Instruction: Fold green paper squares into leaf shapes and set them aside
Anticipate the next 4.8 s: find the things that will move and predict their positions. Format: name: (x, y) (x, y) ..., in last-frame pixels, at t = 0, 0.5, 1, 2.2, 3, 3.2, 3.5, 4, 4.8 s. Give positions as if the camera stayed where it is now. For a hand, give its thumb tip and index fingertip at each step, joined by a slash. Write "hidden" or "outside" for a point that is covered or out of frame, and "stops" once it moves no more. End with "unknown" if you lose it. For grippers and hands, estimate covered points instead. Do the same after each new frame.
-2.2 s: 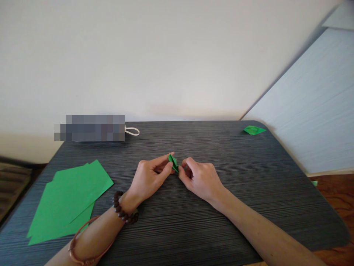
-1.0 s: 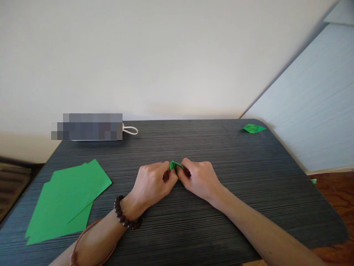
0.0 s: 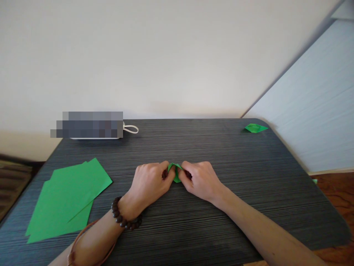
left hand: (172, 169)/(164, 179) (170, 171)/(166, 177) (173, 171)/(167, 178) (172, 169)/(176, 161) (173, 166)/(176, 157) (174, 166)/(176, 156) (176, 168)/(179, 162) (177, 167)/(179, 166) (181, 176)/(177, 180)
right hand: (181, 170)/(185, 177) (180, 173)/(184, 176) (182, 170)/(186, 177) (178, 173)/(178, 161) (184, 171)/(179, 168) (185, 171)/(178, 168) (181, 170)/(180, 160) (181, 169)/(182, 171) (181, 167)/(180, 172)

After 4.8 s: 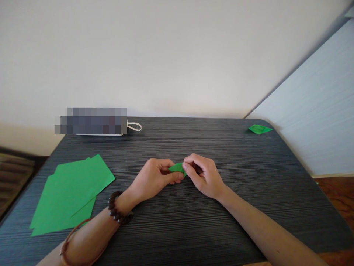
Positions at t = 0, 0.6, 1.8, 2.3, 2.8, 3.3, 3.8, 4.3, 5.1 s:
green folded paper leaf: (178, 168) (180, 171) (178, 168) (180, 175) (181, 175) (181, 169) (182, 162) (181, 156) (180, 157)
left hand: (185, 175)/(180, 179) (184, 169)/(184, 179) (183, 175)/(181, 174) (180, 167)/(181, 169) (181, 170)/(181, 173) (179, 163)/(180, 162) (174, 157)/(176, 155) (168, 152)/(171, 151) (177, 163)/(173, 151)
right hand: (184, 166)/(184, 171) (184, 167)/(183, 171) (185, 166)/(185, 169) (185, 170)/(185, 173) (185, 168)/(184, 171) (188, 165)/(187, 168) (192, 159)/(191, 159) (195, 155)/(194, 154) (194, 155)/(194, 155)

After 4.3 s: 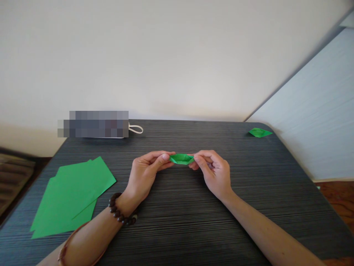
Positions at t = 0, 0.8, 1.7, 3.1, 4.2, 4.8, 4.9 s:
green folded paper leaf: (181, 159) (180, 160) (180, 163) (182, 166) stops
left hand: (169, 155)/(171, 154) (178, 166)/(173, 154) (176, 165)/(172, 165) (177, 165)/(175, 165) (176, 172)/(180, 171) (166, 183)/(179, 172) (164, 183)/(178, 172)
right hand: (196, 158)/(195, 157) (195, 159)/(195, 158) (188, 170)/(188, 167) (188, 167)/(191, 162) (188, 166)/(184, 164) (196, 178)/(183, 173) (198, 179)/(185, 172)

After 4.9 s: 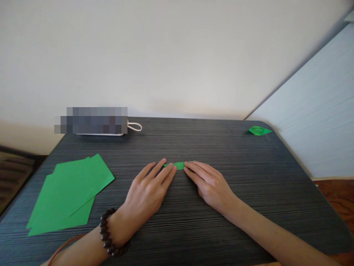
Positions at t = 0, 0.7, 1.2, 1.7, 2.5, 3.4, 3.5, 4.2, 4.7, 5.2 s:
green folded paper leaf: (179, 166) (182, 166) (181, 173) (182, 178) (180, 177) (180, 177) (180, 177) (183, 183) (176, 173) (180, 174)
left hand: (163, 181)/(177, 170) (172, 171)/(177, 165) (177, 175)/(181, 173) (177, 177)/(180, 179) (168, 173)/(171, 177) (169, 184)/(182, 176) (169, 187)/(184, 179) (178, 179)/(177, 186) (170, 172)/(172, 177) (179, 181)/(183, 167)
right hand: (197, 176)/(184, 170) (189, 172)/(185, 164) (187, 176)/(184, 176) (186, 180)/(184, 183) (192, 178)/(189, 181) (191, 176)/(188, 178) (191, 176)/(188, 178) (192, 183)/(192, 189) (193, 181)/(192, 180) (197, 169)/(201, 180)

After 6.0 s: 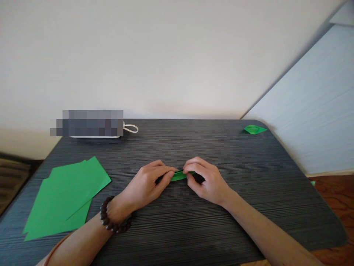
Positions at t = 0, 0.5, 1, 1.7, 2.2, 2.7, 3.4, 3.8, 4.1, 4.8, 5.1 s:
left hand: (172, 175)/(179, 172) (170, 172)/(173, 171) (173, 178)/(178, 176) (173, 178)/(174, 177) (172, 179)/(173, 176) (171, 178)/(174, 175) (172, 179)/(175, 173) (173, 179)/(173, 177) (172, 174)/(174, 170) (172, 175)/(175, 171) (168, 171)/(171, 167)
right hand: (190, 176)/(184, 176) (189, 180)/(182, 179) (186, 180)/(182, 180) (186, 177)/(182, 173) (185, 180)/(182, 175) (184, 180)/(180, 177) (185, 180)/(184, 175) (185, 179)/(184, 178) (187, 177)/(185, 170) (184, 174)/(179, 171) (189, 172)/(188, 166)

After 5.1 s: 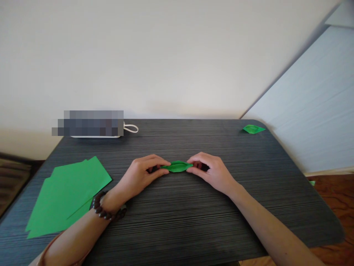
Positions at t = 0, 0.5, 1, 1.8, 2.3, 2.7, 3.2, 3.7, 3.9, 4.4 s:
green folded paper leaf: (178, 167) (177, 164) (178, 161) (254, 141) (255, 136) (260, 139) stops
green paper square: (77, 187) (77, 187) (77, 187) (77, 187) (77, 187) (77, 187) (77, 187) (77, 187) (77, 187) (68, 184)
left hand: (167, 171)/(171, 166) (164, 165)/(165, 163) (166, 164)/(166, 158) (196, 166)/(198, 151) (197, 166)/(198, 151) unknown
right hand: (189, 171)/(187, 166) (193, 162)/(188, 160) (195, 159)/(189, 156) (271, 142)/(264, 139) (271, 138)/(269, 136) (267, 146)/(271, 139) (225, 159)/(224, 149) (184, 160)/(180, 150) (175, 162)/(171, 152) (166, 166)/(162, 156)

